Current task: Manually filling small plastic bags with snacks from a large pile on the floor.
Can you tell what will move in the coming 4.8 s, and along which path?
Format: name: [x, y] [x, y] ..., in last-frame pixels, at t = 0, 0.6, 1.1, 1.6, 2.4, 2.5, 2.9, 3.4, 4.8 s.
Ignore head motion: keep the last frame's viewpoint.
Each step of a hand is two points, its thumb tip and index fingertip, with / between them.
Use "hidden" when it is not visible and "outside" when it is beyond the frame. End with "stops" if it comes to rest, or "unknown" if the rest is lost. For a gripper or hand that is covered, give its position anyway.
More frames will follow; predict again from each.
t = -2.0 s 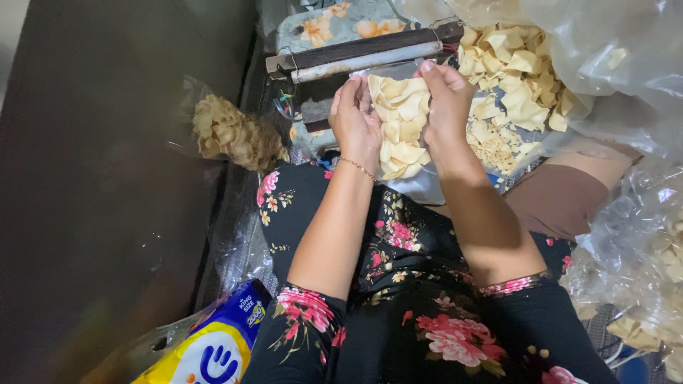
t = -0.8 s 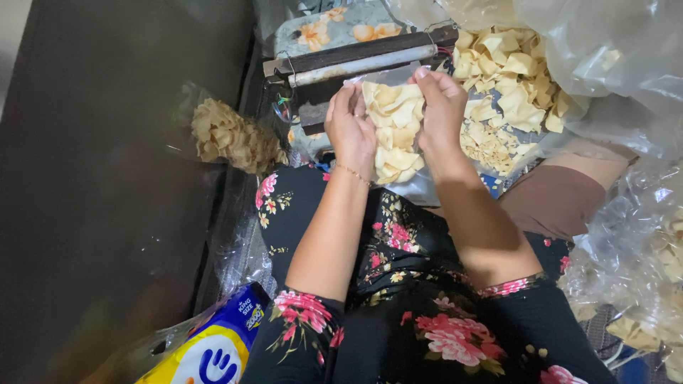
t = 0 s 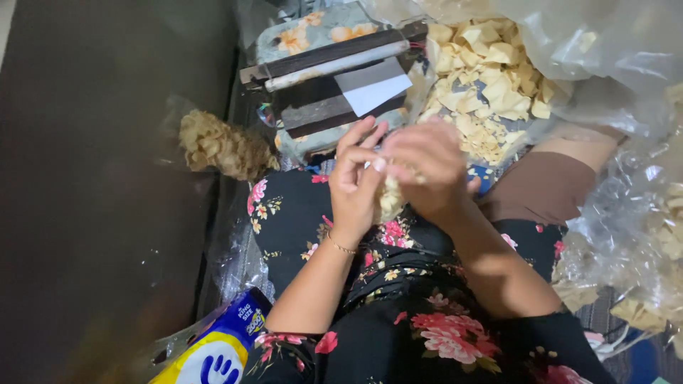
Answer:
small clear bag of chips: [391, 194] [467, 230] [557, 248] [630, 339] hidden hidden hidden hidden hidden
handful of large yellow chips: hidden hidden hidden hidden [504, 85] [501, 86] [506, 101] [497, 125] [490, 183]
left hand: [379, 160]/[377, 160] [461, 197]/[454, 197] [607, 265]/[587, 174] [663, 367]/outside [391, 170]/[374, 152] [392, 170]/[372, 154] [385, 176]/[368, 155] [372, 170]/[366, 169] [424, 186]/[429, 143]
right hand: [395, 159]/[393, 144] [470, 200]/[469, 199] [438, 257]/[439, 195] outside [503, 96]/[512, 80] [505, 95]/[512, 79] [503, 102]/[509, 82] [505, 136]/[511, 113] [493, 183]/[483, 163]

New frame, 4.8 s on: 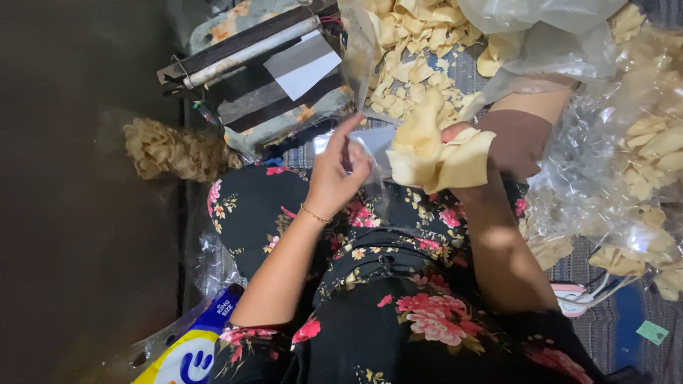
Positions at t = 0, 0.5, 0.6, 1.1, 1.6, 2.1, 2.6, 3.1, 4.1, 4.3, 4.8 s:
small clear plastic bag: [368, 176] [374, 170] [376, 170] [381, 162] [377, 157] [370, 132] [364, 144] [367, 152] [352, 177] [354, 175] [363, 145]
handful of large yellow chips: [438, 149] [410, 157] [406, 162] [418, 162] [412, 153] [405, 157] [394, 156] [385, 156] [362, 175] [360, 189] [377, 147]
left hand: [362, 161]/[358, 117] [366, 158]/[380, 149] [368, 162]/[382, 137] [375, 167]/[389, 132] [396, 168]/[389, 131] [372, 148]/[372, 122] [368, 158]/[380, 132] [367, 162]/[377, 126] [341, 180]/[351, 145] [345, 180]/[356, 141] [353, 161]/[357, 127]
right hand: [439, 148]/[429, 130] [424, 179]/[417, 152] [410, 189]/[406, 160] [421, 178]/[417, 155] [406, 167]/[414, 136] [417, 176]/[413, 154] [411, 172]/[402, 159] [395, 173]/[391, 167] [378, 193]/[375, 183] [372, 202]/[369, 195] [400, 157]/[410, 156]

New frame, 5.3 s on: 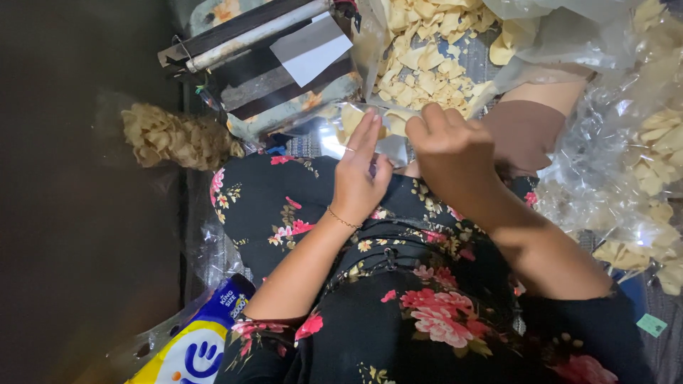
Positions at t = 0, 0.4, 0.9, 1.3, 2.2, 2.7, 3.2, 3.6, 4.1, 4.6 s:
small clear plastic bag: [376, 130] [372, 135] [396, 163] [428, 212] [446, 219] [412, 231] [375, 208] [374, 182] [367, 183] [372, 168]
handful of large yellow chips: [376, 126] [369, 133] [396, 156] [428, 212] [444, 220] [411, 232] [378, 215] [378, 187] [368, 186] [371, 173]
handful of broken chip pieces: hidden hidden hidden hidden hidden hidden [424, 72] [399, 75] [377, 69] [383, 75]
left hand: [380, 155]/[378, 117] [381, 156]/[377, 118] [388, 161]/[384, 123] [422, 214]/[417, 168] [442, 191]/[444, 183] [396, 240]/[398, 218] [383, 235]/[379, 204] [382, 207]/[375, 173] [371, 206]/[365, 179] [377, 196]/[373, 170]
right hand: [431, 127]/[423, 136] [414, 132]/[413, 150] [401, 158]/[393, 140] [449, 185]/[436, 169] [480, 193]/[482, 197] [438, 196]/[434, 196] [441, 64]/[450, 40] [383, 94]/[387, 57] [372, 91]/[373, 77] [391, 69]/[383, 69]

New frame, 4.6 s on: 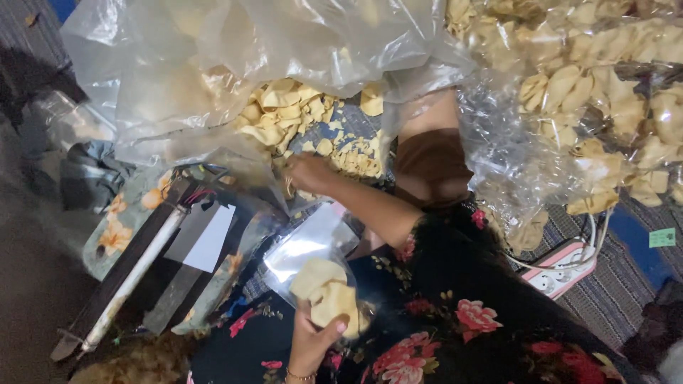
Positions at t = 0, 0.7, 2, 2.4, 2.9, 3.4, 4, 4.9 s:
small clear plastic bag: [326, 290] [313, 188] [324, 184] [305, 190] [313, 203] [314, 219] [334, 250] [359, 323]
handful of broken chip pieces: [292, 181] [333, 135] [326, 162] [325, 164] [326, 177] [302, 221] [314, 208] hidden
left hand: [345, 318]/[328, 287] [326, 220]/[288, 191] [345, 204]/[305, 173] [326, 213]/[274, 189] [335, 225]/[280, 199] [341, 244]/[283, 207] [342, 277]/[305, 231] [365, 314]/[343, 268]
right hand: [295, 174]/[289, 177] [338, 143]/[323, 137] [340, 148]/[333, 161] [333, 169]/[317, 163] [339, 189]/[313, 184] [284, 240]/[248, 209] [302, 223]/[297, 206] [350, 282]/[332, 288]

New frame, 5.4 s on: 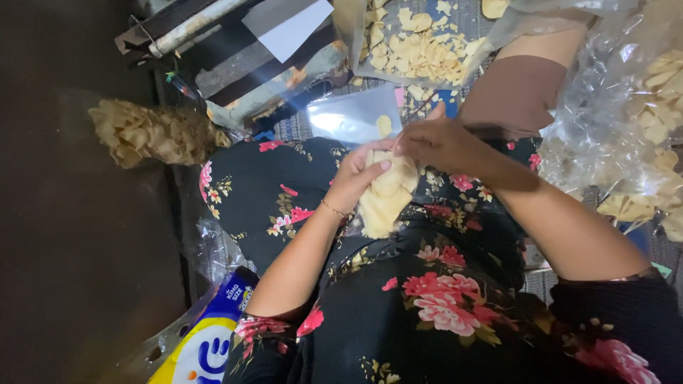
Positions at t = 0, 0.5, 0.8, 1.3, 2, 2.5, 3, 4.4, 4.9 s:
small clear plastic bag: [386, 192] [370, 139] [334, 107] [348, 148] [366, 137] [365, 129] [381, 207] [366, 151] [372, 153]
small oval chip: [384, 126] [384, 126] [384, 126] [380, 121] [374, 115] hidden hidden hidden hidden
left hand: [390, 163]/[390, 140] [360, 108]/[342, 77] [346, 141]/[312, 98] [346, 165]/[334, 121] [371, 162]/[355, 112] [373, 149]/[354, 103] [388, 185]/[395, 171] [328, 119]/[343, 107] [315, 123]/[318, 119]
right hand: [400, 150]/[400, 151] [387, 97]/[390, 100] [362, 68]/[359, 59] [382, 127]/[382, 116] [378, 116]/[374, 118] [383, 116]/[376, 108] [387, 184]/[397, 188] [406, 111]/[406, 114] [419, 116]/[422, 116]

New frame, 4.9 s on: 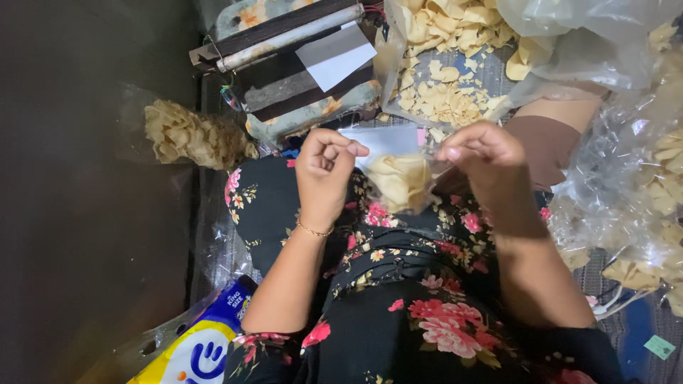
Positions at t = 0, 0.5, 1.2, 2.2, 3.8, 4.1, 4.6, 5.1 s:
small clear plastic bag: [399, 179] [375, 149] [323, 94] [346, 180] hidden hidden hidden hidden
left hand: [352, 146]/[355, 142] [335, 145]/[336, 144] [273, 67]/[275, 66] [339, 150]/[337, 153] [403, 163]/[399, 139] [375, 161]/[368, 140] [377, 159]/[366, 137] [376, 165]/[361, 141]
right hand: [446, 153]/[449, 153] [412, 143]/[411, 141] [342, 37]/[342, 36] [345, 147]/[344, 137] [523, 107]/[576, 93] [424, 114]/[447, 81] [398, 62]/[395, 38] [393, 15]/[411, 5]

